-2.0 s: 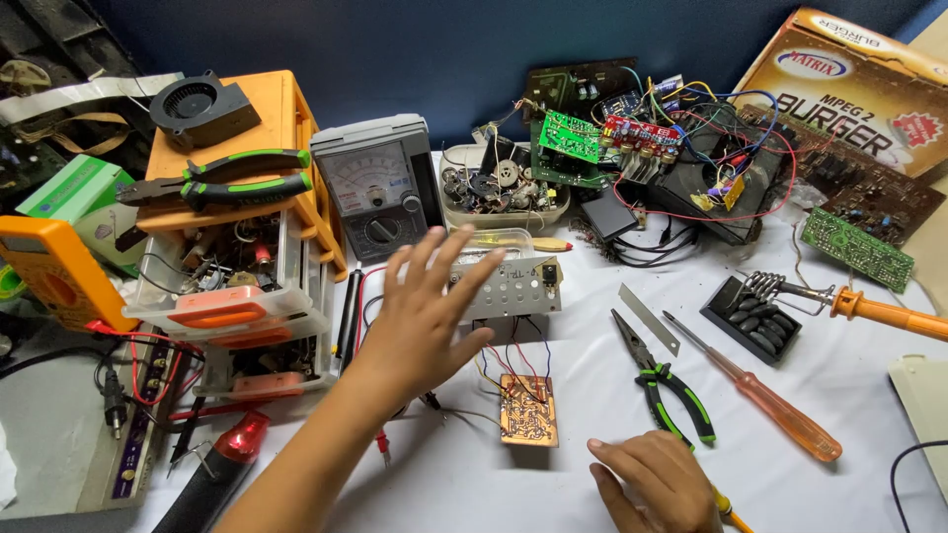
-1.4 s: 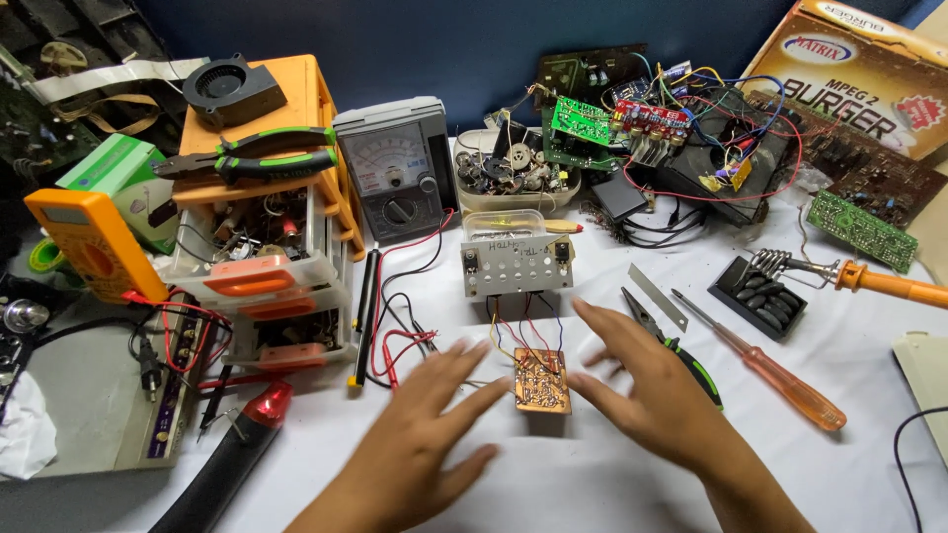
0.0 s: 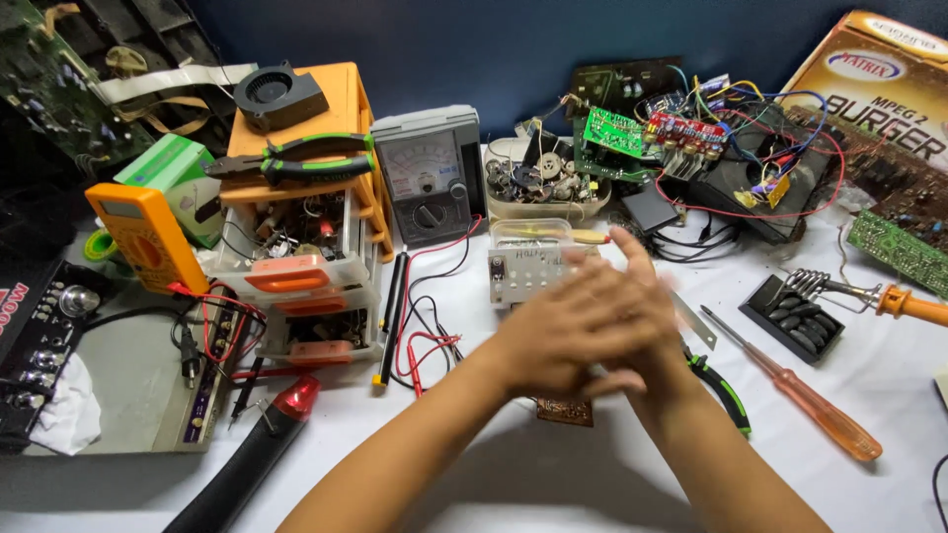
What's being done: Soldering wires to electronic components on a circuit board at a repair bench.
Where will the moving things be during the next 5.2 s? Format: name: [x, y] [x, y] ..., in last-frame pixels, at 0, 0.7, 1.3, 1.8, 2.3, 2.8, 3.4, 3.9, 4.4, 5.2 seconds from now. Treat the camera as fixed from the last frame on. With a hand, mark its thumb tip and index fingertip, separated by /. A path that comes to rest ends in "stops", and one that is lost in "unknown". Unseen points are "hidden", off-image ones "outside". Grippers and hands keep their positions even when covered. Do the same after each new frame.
small copper-backed circuit board: [564, 410] [564, 410] [564, 410] [564, 410] [564, 410] [564, 410] [564, 410] [564, 410] [563, 386] [515, 358]
perforated metal heatsink with transistors: [536, 271] [536, 271] [536, 271] [536, 271] [536, 271] [536, 271] [536, 271] [536, 271] [538, 274] [601, 313]
left hand: [644, 395]/[671, 330] [472, 366]/[500, 340] [420, 364]/[429, 340] [420, 368]/[423, 345] [409, 368]/[397, 345] [612, 529]/[638, 489] [583, 494]/[562, 470] [535, 423]/[561, 393] [569, 396]/[564, 404] [478, 358]/[489, 330]
right hand: [632, 253]/[582, 243] [647, 338]/[645, 288] [655, 333]/[652, 311] [600, 376]/[599, 345] [565, 421]/[559, 368] [629, 343]/[635, 307] [653, 328]/[662, 295] [598, 318]/[596, 265] [563, 308]/[544, 249] [646, 298]/[627, 299]

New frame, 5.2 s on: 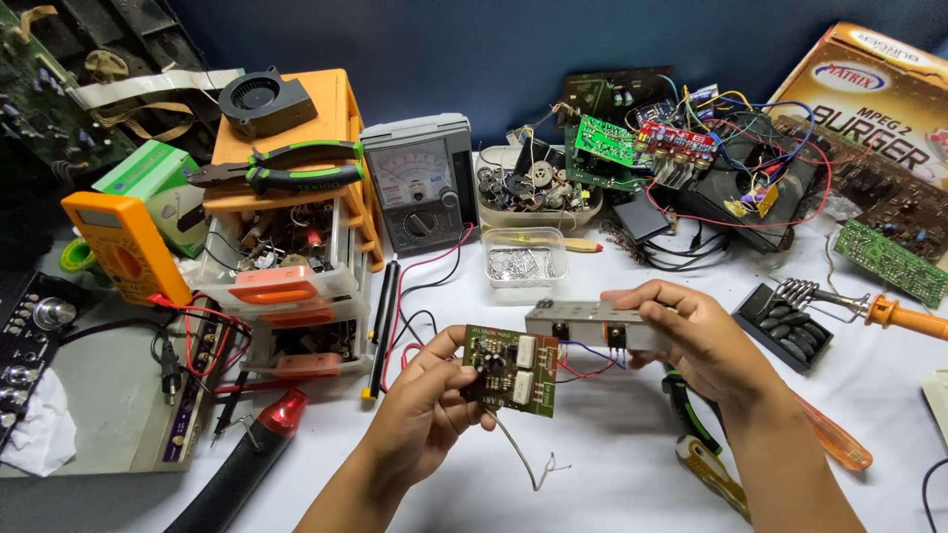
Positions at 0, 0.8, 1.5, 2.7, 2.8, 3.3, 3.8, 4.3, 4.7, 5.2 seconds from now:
small copper-backed circuit board: [510, 370] [580, 206] [483, 310] [475, 335] [474, 337] [476, 329] [482, 329] [487, 335] stops
perforated metal heatsink with transistors: [595, 324] [577, 326] [629, 285] [627, 292] stops
left hand: [472, 372]/[483, 343] [536, 214]/[553, 183] [463, 323]/[466, 305] [457, 345]/[464, 322] [457, 350]/[465, 326] [458, 356]/[448, 313] [457, 361]/[455, 317] [460, 361]/[461, 320] stops
right hand: [641, 310]/[622, 310] [627, 306]/[565, 302] [660, 301]/[649, 263] [659, 307]/[647, 268] [658, 308]/[642, 269] [651, 309]/[642, 267] stops

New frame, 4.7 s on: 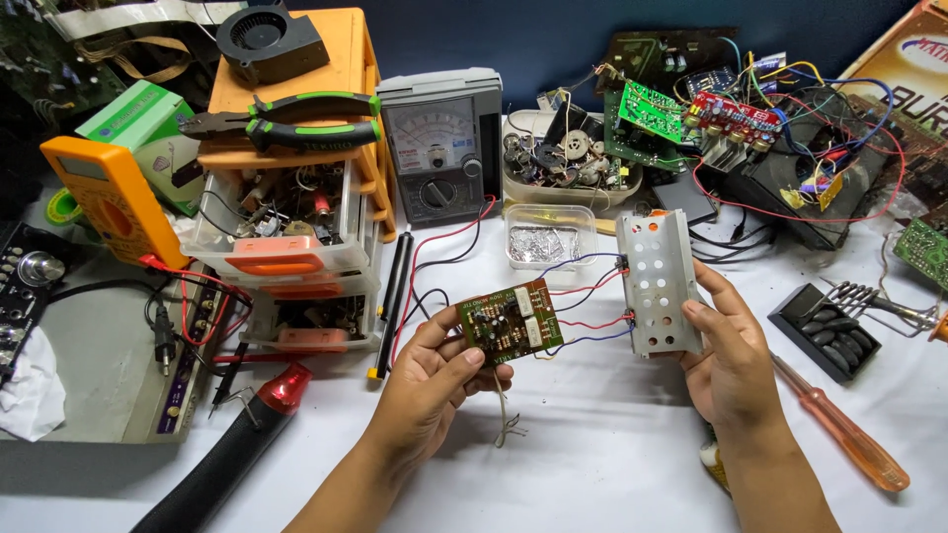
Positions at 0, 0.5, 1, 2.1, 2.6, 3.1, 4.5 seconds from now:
small copper-backed circuit board: [510, 323] [506, 322] [511, 324] [561, 396] [559, 394] stops
left hand: [480, 352]/[483, 312] [474, 351]/[483, 312] [477, 353]/[471, 293] [547, 419]/[550, 381] [547, 418]/[547, 376] [543, 418]/[549, 376] [537, 417]/[545, 360]

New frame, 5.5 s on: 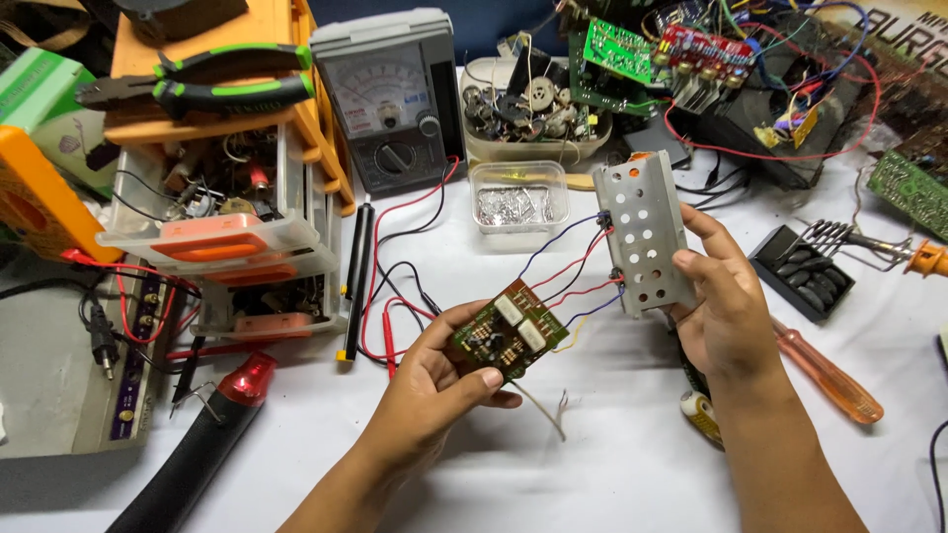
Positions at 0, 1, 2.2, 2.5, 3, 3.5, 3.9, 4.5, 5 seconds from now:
small copper-backed circuit board: [508, 332] [495, 361] [483, 305] [478, 296] [486, 303] [487, 304] [489, 304] [491, 304] [502, 322]
perforated metal heatsink with transistors: [644, 234] [674, 263] [661, 259] [631, 261] [648, 256] stops
left hand: [496, 376]/[492, 312] [453, 352]/[461, 356] [450, 331]/[445, 305] [444, 323]/[436, 298] [449, 323]/[445, 282] [449, 322]/[447, 286] [452, 324]/[447, 287] [454, 324]/[449, 290] [477, 348]/[482, 309]
right hand: [681, 257]/[673, 211] [662, 265]/[707, 239] [699, 300]/[691, 219] [676, 270]/[654, 215] [682, 263]/[678, 209] [686, 263]/[682, 212] [687, 264]/[685, 210] stops

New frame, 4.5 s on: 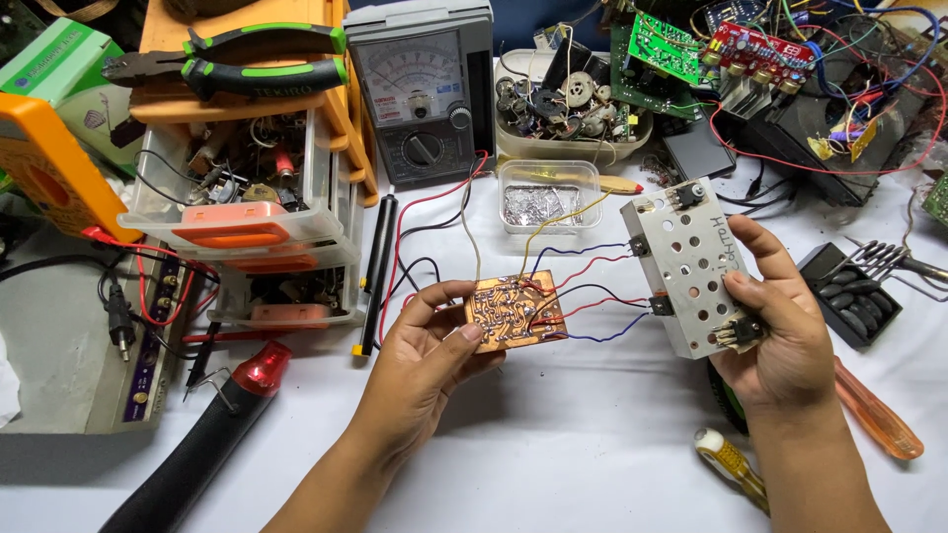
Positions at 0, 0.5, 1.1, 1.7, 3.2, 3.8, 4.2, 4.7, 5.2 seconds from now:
small copper-backed circuit board: [515, 309] [526, 329] [527, 345] [525, 349] [543, 406] [540, 402] [542, 404] [542, 403] [535, 410]
perforated metal heatsink with transistors: [693, 269] [693, 265] [665, 252] [644, 244] [603, 284] [582, 280] stops
left hand: [476, 329]/[472, 291] [498, 354]/[505, 314] [492, 380]/[490, 341] [505, 379]/[491, 329] [506, 400]/[505, 397] [510, 397]/[498, 392] [514, 397]/[507, 388] [512, 396]/[502, 392] [509, 404]/[490, 401]
right hand: [734, 280]/[732, 223] [730, 274]/[732, 217] [696, 254]/[674, 196] [667, 242]/[639, 197] [605, 293]/[571, 259] [579, 281]/[555, 260] [578, 278]/[553, 261] [586, 314]/[573, 261] [590, 302]/[581, 272]

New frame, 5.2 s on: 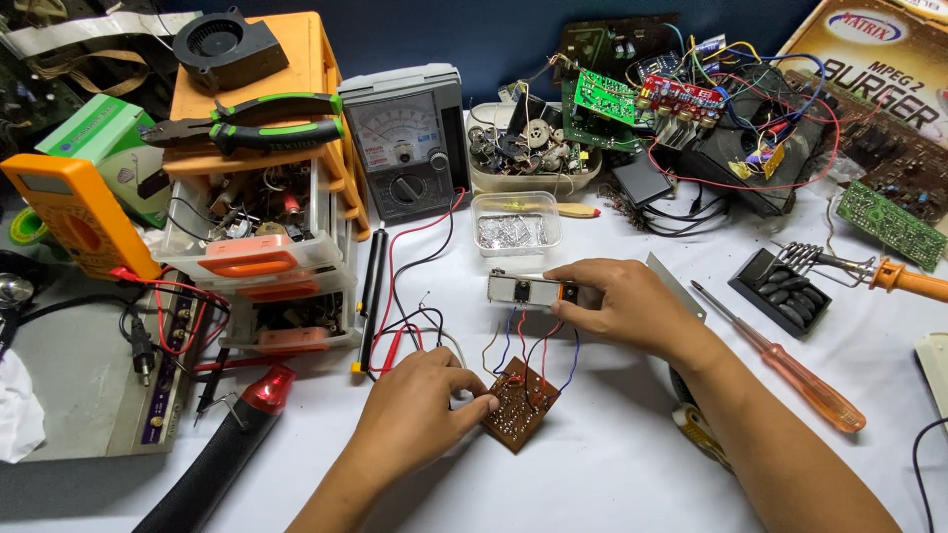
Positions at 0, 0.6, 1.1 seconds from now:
left hand: [494, 401]/[478, 402] [495, 394]/[481, 380] [449, 345]/[428, 367]
right hand: [558, 307]/[549, 282] [555, 292]/[547, 267] [629, 326]/[646, 337]

